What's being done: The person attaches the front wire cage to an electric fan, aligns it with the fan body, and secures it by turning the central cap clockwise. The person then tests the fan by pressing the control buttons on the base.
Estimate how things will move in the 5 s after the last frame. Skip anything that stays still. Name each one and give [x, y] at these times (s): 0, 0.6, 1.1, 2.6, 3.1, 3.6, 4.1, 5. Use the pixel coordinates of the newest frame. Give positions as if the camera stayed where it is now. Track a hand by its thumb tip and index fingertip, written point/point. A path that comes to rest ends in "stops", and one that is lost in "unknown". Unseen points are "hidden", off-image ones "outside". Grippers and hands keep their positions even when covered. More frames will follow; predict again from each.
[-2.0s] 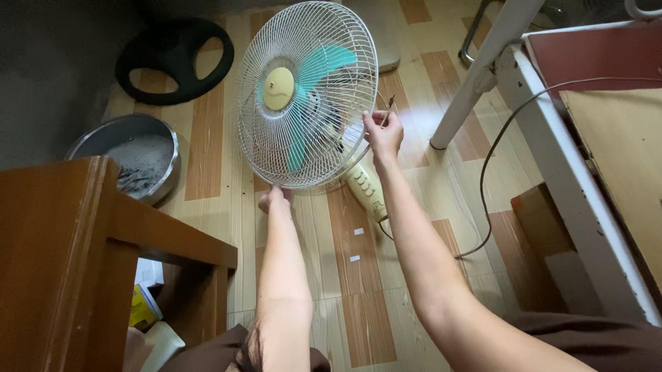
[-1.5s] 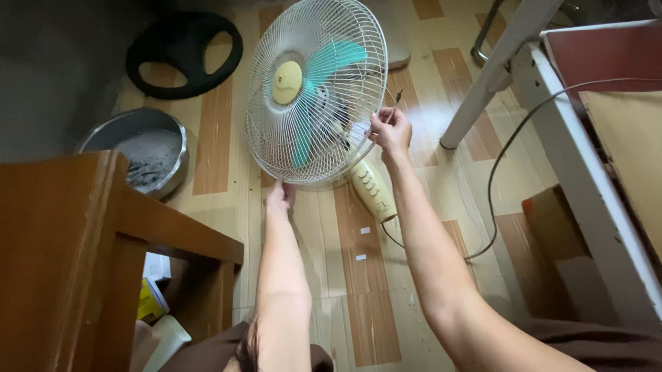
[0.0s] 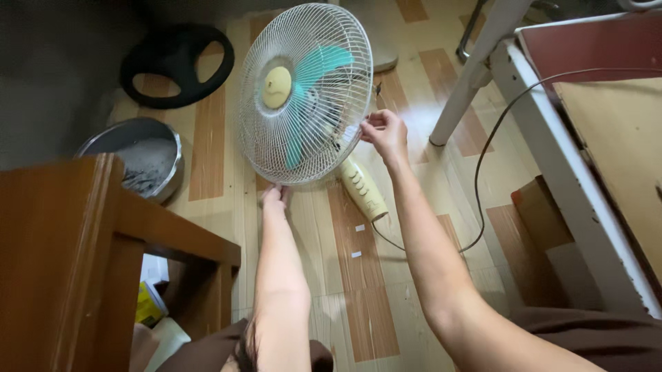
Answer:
left hand: [279, 175]/[279, 171] [280, 178]/[278, 175] [279, 178]/[275, 174] [351, 97]/[342, 61] [364, 96]/[364, 63] [361, 134]/[356, 72] [366, 129]/[355, 76] [370, 138]/[357, 73]
right hand: [363, 123]/[367, 120] [362, 118]/[366, 117] [359, 115]/[368, 110] [364, 101]/[370, 100] [364, 99]/[370, 94] [370, 97]/[372, 97] [372, 93]/[374, 96] [365, 74]/[378, 53]

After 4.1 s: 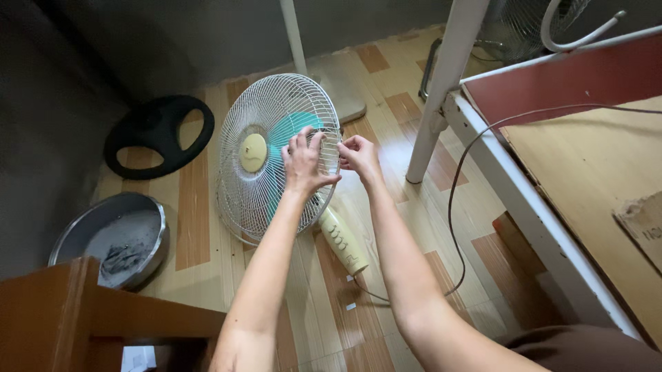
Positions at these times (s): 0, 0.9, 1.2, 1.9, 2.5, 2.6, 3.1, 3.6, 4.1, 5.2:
white wire front fan cage with cream cap: [268, 155] [267, 157] [268, 157] [268, 145] [267, 149] [266, 146] [270, 149] [280, 165] [275, 187] [261, 186]
cream electric fan body with teal blades: [307, 189] [297, 190] [298, 187] [311, 171] [305, 164] [303, 160] [308, 158] [315, 176] [312, 174] [296, 165]
thin fan cage clamp ring: [287, 176] [280, 189] stops
left hand: [338, 179]/[320, 135] [343, 187]/[321, 131] [345, 187]/[322, 133] [303, 124]/[290, 113] [304, 125]/[283, 120] [302, 122]/[283, 116] [299, 79]/[298, 76] [316, 112]/[319, 108] [319, 109]/[325, 109] [229, 212]/[209, 233]
right hand: [340, 144]/[342, 146] [332, 128]/[341, 109] [334, 129]/[344, 111] [331, 99]/[331, 103] [330, 103]/[328, 107] [330, 101]/[328, 106] [333, 104]/[330, 108] [334, 114]/[328, 117] [331, 113]/[334, 118] [292, 159]/[324, 128]

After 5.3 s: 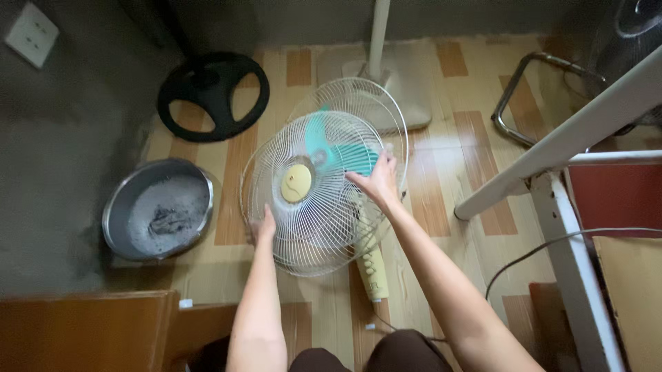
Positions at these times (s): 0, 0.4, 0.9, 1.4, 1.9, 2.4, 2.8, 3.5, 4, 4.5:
white wire front fan cage with cream cap: [307, 187] [305, 192] [305, 180] [326, 161] [324, 164] [324, 165] [324, 165] [321, 165] [322, 163] [324, 160]
left hand: [267, 202]/[247, 219] [247, 223]/[246, 238] [257, 219]/[256, 238] [272, 193]/[261, 212] [274, 197]/[268, 212] [275, 198]/[269, 210] [275, 198]/[270, 210] [269, 196]/[270, 204] [271, 194]/[274, 203] [272, 189]/[270, 193]
right hand: [347, 176]/[389, 146] [354, 166]/[384, 155] [354, 148]/[382, 136] [383, 126]/[413, 119] [379, 127]/[406, 117] [380, 125]/[404, 118] [381, 124]/[406, 113] [378, 123]/[401, 110] [370, 132]/[401, 113] [409, 140]/[409, 135]

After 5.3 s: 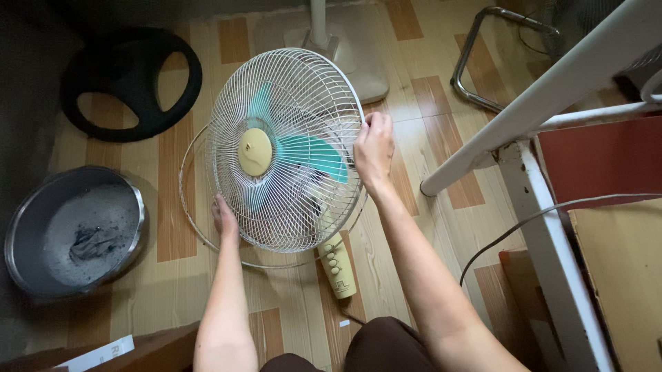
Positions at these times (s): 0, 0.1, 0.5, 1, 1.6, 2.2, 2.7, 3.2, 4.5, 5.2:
white wire front fan cage with cream cap: [272, 152] [272, 153] [272, 153] [273, 154] [275, 152] [272, 151] [271, 152] [269, 151] [275, 144] [284, 141]
thin fan cage clamp ring: [270, 190] [270, 190] [270, 190] [270, 190] [270, 190] [277, 183] [299, 174] [300, 173] [304, 170] [310, 167]
left hand: [218, 195]/[216, 201] [218, 195]/[218, 199] [219, 196]/[220, 198] [221, 193]/[221, 194] [214, 200]/[219, 206] [213, 234]/[204, 229] [226, 215]/[222, 211] [228, 216]/[223, 214] [226, 212]/[223, 210] [228, 206]/[231, 202]
right hand: [366, 124]/[366, 124] [366, 124]/[367, 123] [361, 117]/[369, 117] [365, 118]/[369, 124] [369, 109]/[371, 111] [368, 108]/[370, 111] [366, 108]/[368, 113] [364, 108]/[367, 111] [367, 108]/[369, 114] [376, 106]/[375, 113]

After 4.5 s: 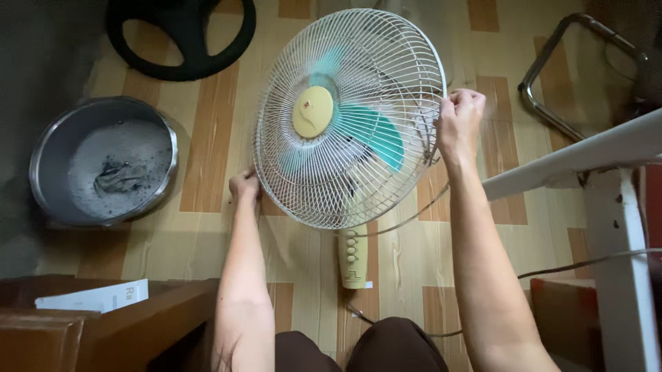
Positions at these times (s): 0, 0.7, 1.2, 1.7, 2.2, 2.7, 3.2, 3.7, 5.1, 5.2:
cream electric fan body with teal blades: [355, 161] [359, 159] [362, 162] [363, 162] [363, 165] [363, 163] [364, 164] [364, 165] [365, 171] [365, 171]
left hand: [259, 172]/[255, 170] [261, 167]/[264, 164] [264, 175]/[267, 170] [265, 181]/[262, 173] [268, 195]/[268, 191] [288, 208]/[286, 200] [291, 206]/[292, 201] [298, 214]/[299, 210] [303, 208]/[305, 201] [305, 206]/[307, 200]
right hand: [447, 98]/[446, 105] [460, 97]/[455, 105] [454, 98]/[450, 101] [452, 95]/[449, 100] [452, 94]/[447, 101] [450, 94]/[449, 99] [452, 96]/[452, 99] [452, 99]/[451, 102] [477, 174]/[513, 160] [454, 184]/[491, 173]

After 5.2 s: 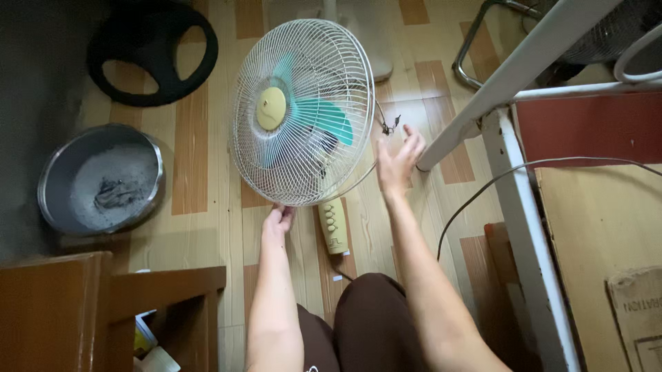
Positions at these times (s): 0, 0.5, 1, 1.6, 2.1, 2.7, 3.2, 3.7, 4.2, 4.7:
left hand: [282, 195]/[283, 191] [283, 195]/[283, 188] [283, 197]/[280, 188] [284, 196]/[283, 189] [282, 196]/[283, 189] [282, 192]/[284, 188] [283, 196]/[286, 191] [279, 197]/[279, 191] [278, 197]/[280, 191] [279, 200]/[263, 196]
right hand: [382, 138]/[407, 124] [360, 151]/[369, 147] [353, 157]/[368, 145] [357, 155]/[368, 148] [366, 141]/[405, 130] [359, 88]/[366, 88] [361, 84]/[366, 70] [326, 71]/[367, 55] [336, 74]/[369, 61] [370, 64]/[374, 56]

